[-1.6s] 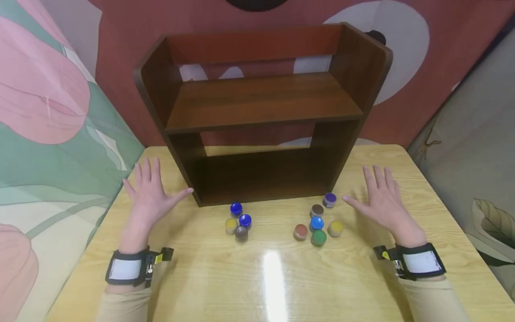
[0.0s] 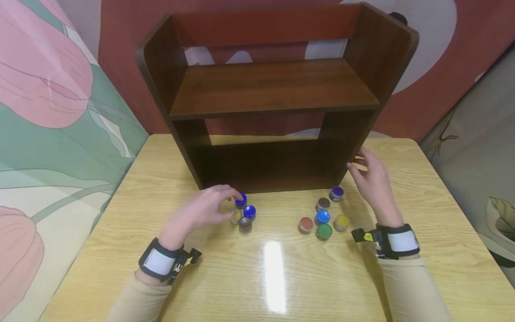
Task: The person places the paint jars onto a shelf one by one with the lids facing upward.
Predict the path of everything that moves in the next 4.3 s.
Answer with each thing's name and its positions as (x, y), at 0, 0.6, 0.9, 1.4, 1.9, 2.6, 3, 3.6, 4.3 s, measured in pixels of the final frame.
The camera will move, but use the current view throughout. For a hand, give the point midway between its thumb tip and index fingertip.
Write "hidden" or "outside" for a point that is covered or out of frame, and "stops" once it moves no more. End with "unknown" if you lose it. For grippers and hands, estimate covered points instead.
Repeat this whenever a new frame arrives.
small paint jar with yellow lid: (236, 216) (235, 216) (235, 216) (235, 215) (233, 213) (232, 199) (231, 189) (229, 180) (229, 177)
left hand: (240, 208) (239, 219) (241, 218) (241, 218) (239, 214) (238, 201) (236, 189) (232, 181) (232, 177)

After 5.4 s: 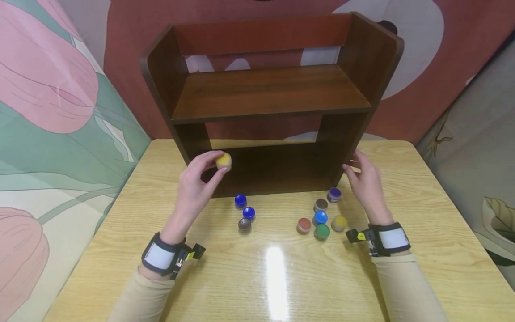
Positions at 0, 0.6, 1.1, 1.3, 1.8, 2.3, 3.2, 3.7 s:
small paint jar with yellow lid: (224, 161) (222, 154) (219, 147) (216, 141) (207, 127) (204, 117) (202, 100) (199, 95)
left hand: (227, 162) (225, 154) (221, 147) (219, 142) (208, 126) (207, 115) (205, 99) (203, 93)

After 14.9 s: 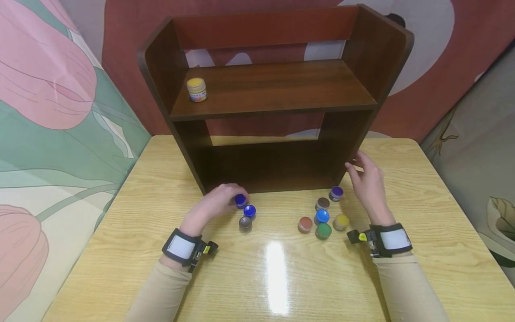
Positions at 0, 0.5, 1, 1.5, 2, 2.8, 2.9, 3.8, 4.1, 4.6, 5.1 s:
small paint jar with dark blue lid: (241, 200) (240, 198) (239, 200) (240, 201) (239, 200) (238, 187) (238, 187) (238, 180) (239, 177) (242, 175) (243, 171)
left hand: (246, 203) (246, 201) (243, 204) (245, 203) (246, 203) (245, 188) (245, 187) (244, 180) (242, 178) (245, 176) (246, 173)

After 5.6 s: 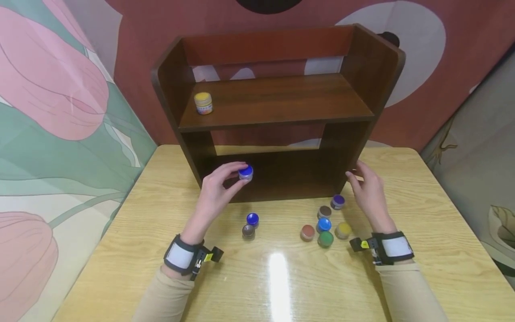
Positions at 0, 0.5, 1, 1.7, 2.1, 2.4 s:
small paint jar with dark blue lid: (245, 173) (247, 162) (250, 149) (254, 127) (251, 116) (252, 109)
left hand: (249, 174) (250, 164) (254, 151) (258, 128) (255, 116) (255, 109)

